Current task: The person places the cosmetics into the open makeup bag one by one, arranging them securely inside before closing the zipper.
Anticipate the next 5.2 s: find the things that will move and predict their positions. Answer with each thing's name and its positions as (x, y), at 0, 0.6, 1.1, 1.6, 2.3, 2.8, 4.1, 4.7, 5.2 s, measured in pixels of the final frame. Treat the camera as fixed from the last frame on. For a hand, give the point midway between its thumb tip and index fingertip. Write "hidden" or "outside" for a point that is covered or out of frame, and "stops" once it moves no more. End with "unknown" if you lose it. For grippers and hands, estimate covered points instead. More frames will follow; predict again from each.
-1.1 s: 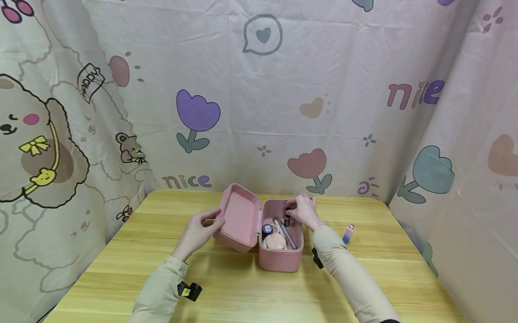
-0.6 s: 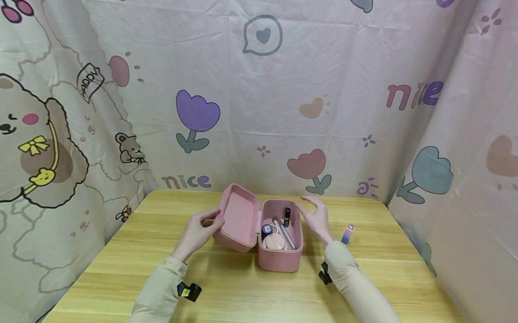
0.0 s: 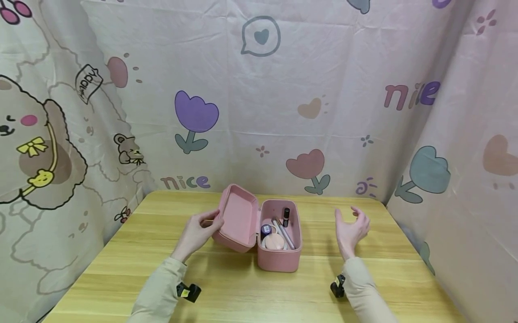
pink and blue gradient lipstick: (346, 234) (346, 234) (346, 234) (346, 234) (339, 228) (327, 221) (296, 211) (292, 217) (291, 222)
right hand: (341, 210) (343, 225) (343, 227) (343, 226) (341, 220) (329, 213) (298, 204) (287, 211) (284, 217)

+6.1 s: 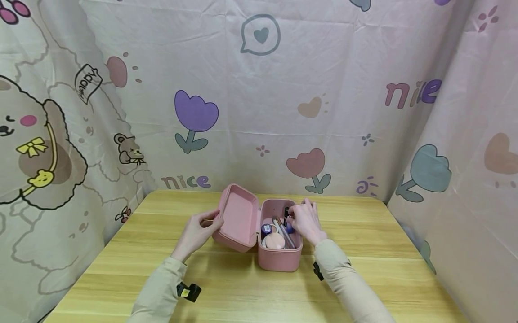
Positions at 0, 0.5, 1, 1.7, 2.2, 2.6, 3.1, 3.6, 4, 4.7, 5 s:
left hand: (214, 216) (214, 216) (215, 214) (219, 213) (222, 211) (229, 211) (238, 211) (246, 214) (256, 219) (248, 228) (252, 230)
right hand: (283, 219) (292, 208) (304, 212) (297, 222) (298, 223) stops

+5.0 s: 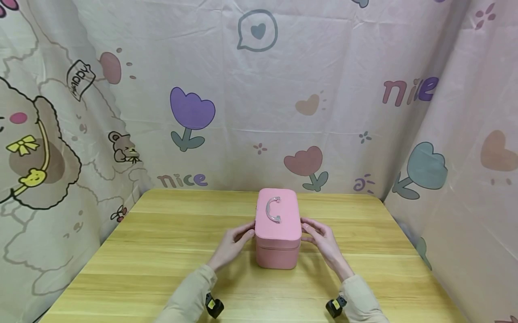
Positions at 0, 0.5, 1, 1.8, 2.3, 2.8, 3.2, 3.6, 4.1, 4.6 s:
left hand: (250, 228) (252, 230) (252, 232) (250, 232) (250, 233) (249, 237) (248, 242) (249, 251) (254, 257) (266, 261)
right hand: (299, 224) (297, 225) (289, 230) (286, 233) stops

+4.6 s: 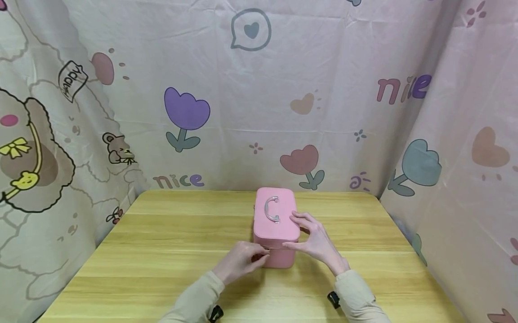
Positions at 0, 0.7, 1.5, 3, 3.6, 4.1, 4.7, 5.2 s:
left hand: (263, 260) (272, 260) (261, 240) (256, 221) stops
right hand: (282, 233) (281, 233) (281, 233) (285, 237) (274, 265) (273, 260) (277, 262) (276, 264)

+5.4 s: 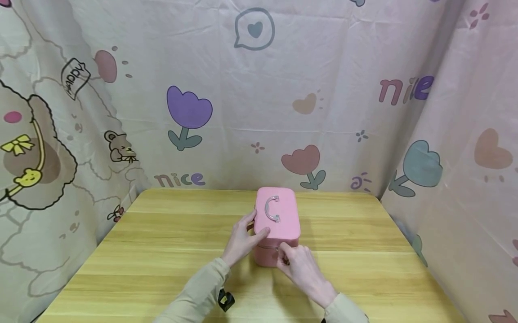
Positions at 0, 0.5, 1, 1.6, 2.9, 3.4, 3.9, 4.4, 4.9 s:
left hand: (258, 220) (257, 220) (256, 221) (253, 219) (246, 219) (244, 217) stops
right hand: (277, 262) (278, 261) (296, 255) (291, 253) (265, 262) (262, 260) (263, 261) (278, 256) (278, 254)

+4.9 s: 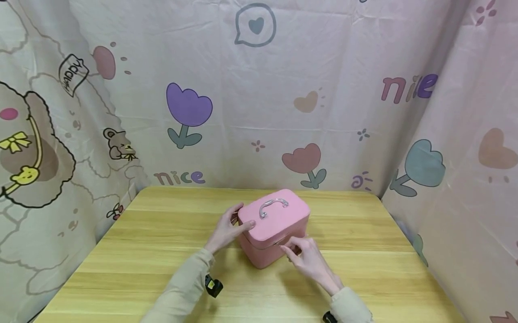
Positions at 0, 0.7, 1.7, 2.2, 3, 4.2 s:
right hand: (278, 254) (274, 256) (267, 255) (268, 255) (284, 253) (304, 247)

